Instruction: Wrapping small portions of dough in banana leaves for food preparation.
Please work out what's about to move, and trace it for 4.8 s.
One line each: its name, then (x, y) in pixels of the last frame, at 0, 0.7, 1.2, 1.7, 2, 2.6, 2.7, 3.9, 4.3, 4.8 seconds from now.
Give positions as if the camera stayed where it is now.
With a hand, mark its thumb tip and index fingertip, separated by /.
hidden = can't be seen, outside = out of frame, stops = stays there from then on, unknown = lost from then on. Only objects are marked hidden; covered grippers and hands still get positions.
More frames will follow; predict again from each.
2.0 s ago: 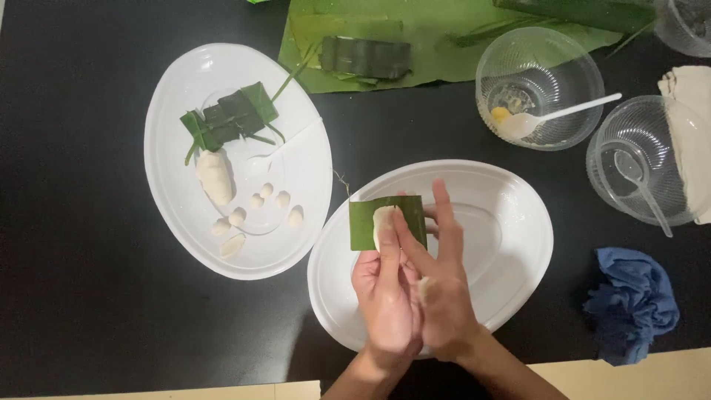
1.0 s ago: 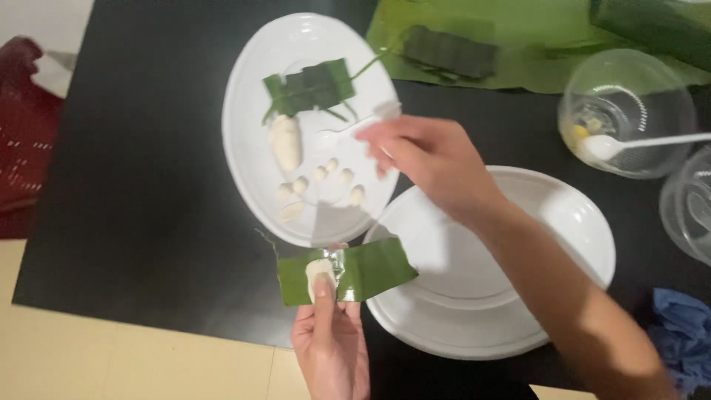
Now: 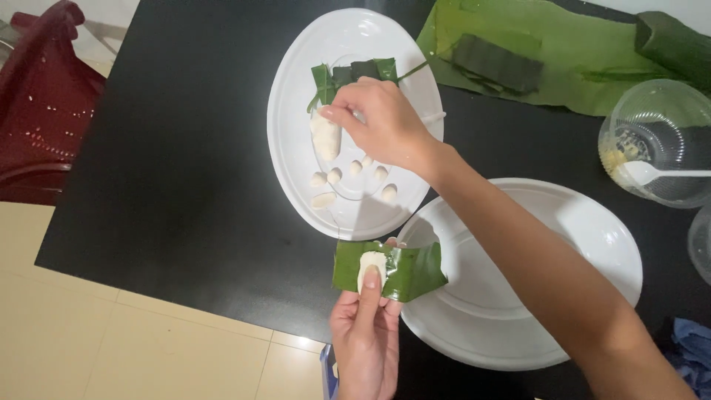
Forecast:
banana leaf wrapper: (389, 271) (397, 266) (406, 260) (523, 272) (564, 293) (575, 301) (575, 303) (570, 314) (560, 312) (558, 312)
flattened white dough portion: (372, 270) (379, 264) (389, 257) (508, 266) (559, 284) (576, 282) (578, 283) (567, 286) (558, 277) (571, 279)
left hand: (370, 276)/(385, 307) (375, 272)/(387, 300) (387, 260)/(392, 295) (476, 246)/(511, 253) (549, 267)/(563, 291) (565, 270)/(575, 303) (573, 274)/(587, 289) (592, 298)/(584, 282) (590, 281)/(543, 300) (591, 279)/(585, 288)
right hand: (326, 107)/(346, 128) (343, 111)/(340, 128) (358, 87)/(359, 103) (526, 295)/(519, 245) (608, 270)/(596, 247) (591, 272)/(590, 287) (594, 273)/(590, 288) (574, 279)/(573, 289) (571, 273)/(565, 272) (595, 270)/(574, 271)

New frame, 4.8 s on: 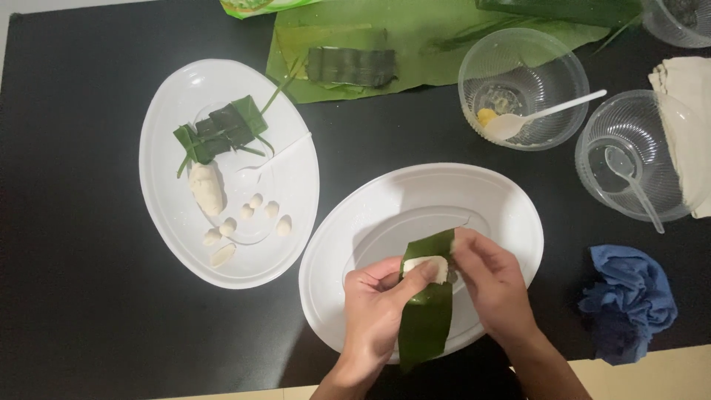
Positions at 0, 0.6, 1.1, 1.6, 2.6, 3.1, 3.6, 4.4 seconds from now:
banana leaf wrapper: (427, 301) (435, 300) (443, 311) (444, 314) (445, 308) (439, 309) (442, 314) (458, 313)
left hand: (438, 263)/(440, 271) (429, 263)/(442, 274) (445, 280)/(449, 269) (451, 295)/(455, 276) (444, 283)/(452, 270) (435, 272)/(452, 269) (434, 272)/(447, 266) (450, 293)/(456, 255)
right hand: (457, 245)/(440, 252) (445, 254)/(442, 253) (449, 253)/(436, 244) (461, 266)/(442, 268) (445, 270)/(435, 256) (436, 258)/(428, 262) (446, 262)/(434, 252) (448, 276)/(445, 248)

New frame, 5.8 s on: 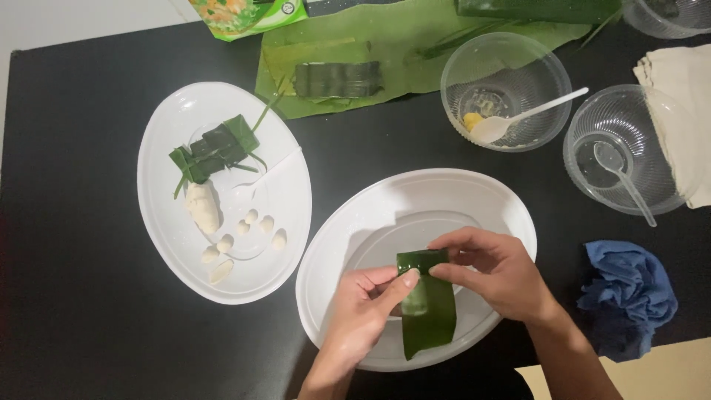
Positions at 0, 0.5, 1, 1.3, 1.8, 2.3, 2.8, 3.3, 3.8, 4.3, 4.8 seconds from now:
banana leaf wrapper: (427, 300) (426, 307) (424, 305) (422, 294) (414, 267) (401, 260) (375, 259) (381, 265) stops
left hand: (416, 272)/(425, 297) (411, 272)/(418, 272) (416, 279)/(422, 261) (415, 283)/(418, 262) (408, 261)/(413, 260) (397, 266)/(391, 253) (390, 250)/(394, 239) (396, 263)/(408, 243) (393, 259)/(410, 236) (407, 266)/(417, 240) (409, 247)/(417, 260)
right hand: (436, 272)/(431, 252) (436, 270)/(435, 260) (435, 283)/(432, 274) (441, 281)/(434, 263) (431, 259)/(440, 256) (426, 260)/(434, 249) (401, 266)/(408, 257) (414, 253)/(417, 245) (406, 267)/(405, 249) (407, 273)/(409, 288) (406, 278)/(407, 294)

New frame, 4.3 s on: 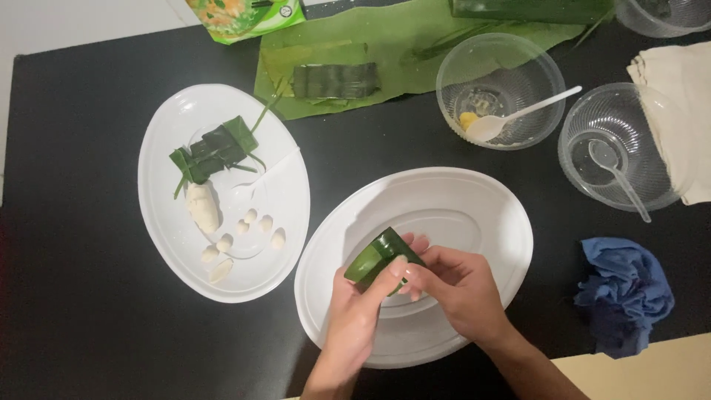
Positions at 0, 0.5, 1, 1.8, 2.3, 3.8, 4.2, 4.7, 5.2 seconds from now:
banana leaf wrapper: (381, 259) (382, 264) (389, 262) (392, 246) (398, 252) (405, 254) (410, 277) (414, 272) (403, 262)
left hand: (404, 261)/(414, 236) (406, 243)/(415, 256) (400, 240)/(415, 242) (394, 247)/(411, 232) (398, 251)/(401, 272) (397, 249)/(397, 238) (416, 268)/(415, 264) (408, 259)/(427, 258) (391, 257)/(403, 254)
right hand: (405, 270)/(407, 284) (404, 274)/(405, 291) (408, 273)/(407, 280) (408, 255)/(397, 251) (412, 262)/(416, 253) (414, 257)/(414, 265) (411, 259)/(413, 266) (419, 251)/(414, 255) (450, 178)/(444, 175)

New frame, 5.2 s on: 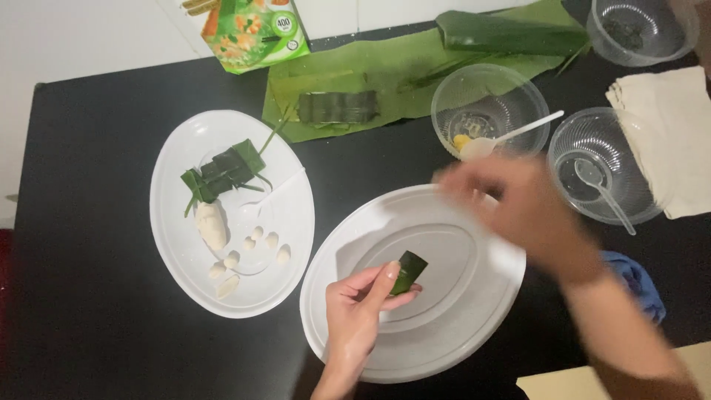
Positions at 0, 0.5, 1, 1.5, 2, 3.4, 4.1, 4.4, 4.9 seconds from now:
banana leaf wrapper: (407, 272) (397, 279) (370, 271) (411, 262) (430, 247) (392, 259) (404, 250) (410, 249) (421, 260)
thin banana leaf tie strip: hidden hidden hidden outside (429, 230) (414, 259) (404, 255) (394, 256) (426, 253)
left hand: (396, 268)/(406, 265) (385, 280)/(392, 271) (360, 269)/(372, 264) (401, 259)/(418, 245) (420, 246)/(429, 225) (383, 255)/(400, 247) (398, 263)/(395, 236) (397, 265)/(397, 296) (414, 262)/(423, 250)
right hand: (447, 194)/(442, 191) (446, 55)/(441, 58) (440, 37)/(440, 42) outside (468, 215)/(481, 238) (477, 268)/(483, 276) (416, 258)/(409, 245) (413, 262)/(407, 252) (437, 253)/(434, 260)

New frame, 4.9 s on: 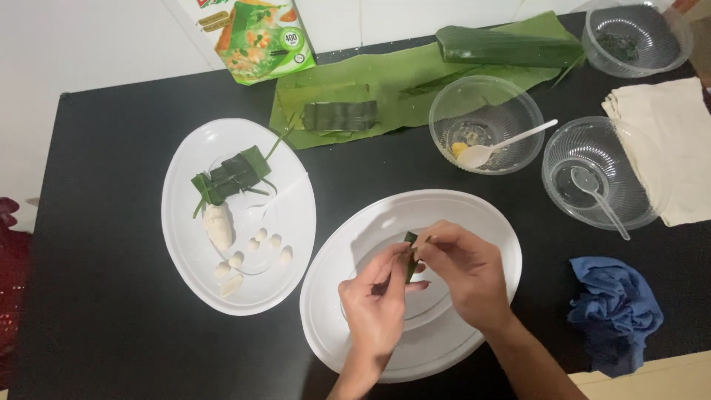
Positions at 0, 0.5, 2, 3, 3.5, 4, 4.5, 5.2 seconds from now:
banana leaf wrapper: (409, 256) (405, 246) (394, 252) (381, 251) (355, 248) (240, 231) (168, 185) (176, 196)
thin banana leaf tie strip: (413, 249) (407, 251) (394, 261) (387, 253) (355, 253) (251, 223) (171, 184) (175, 193)
left hand: (403, 258)/(412, 247) (395, 255)/(400, 238) (363, 244)/(380, 249) (338, 240)/(356, 249) (304, 250)/(325, 254) (197, 239)/(216, 241) (128, 183)/(146, 193) (152, 193)/(152, 195)
right hand: (423, 248)/(420, 255) (420, 255)/(426, 258) (430, 274)/(428, 268) (434, 264)/(431, 259) (410, 250)/(408, 251) (283, 210)/(282, 214) (191, 175)/(197, 175) (197, 179)/(207, 183)

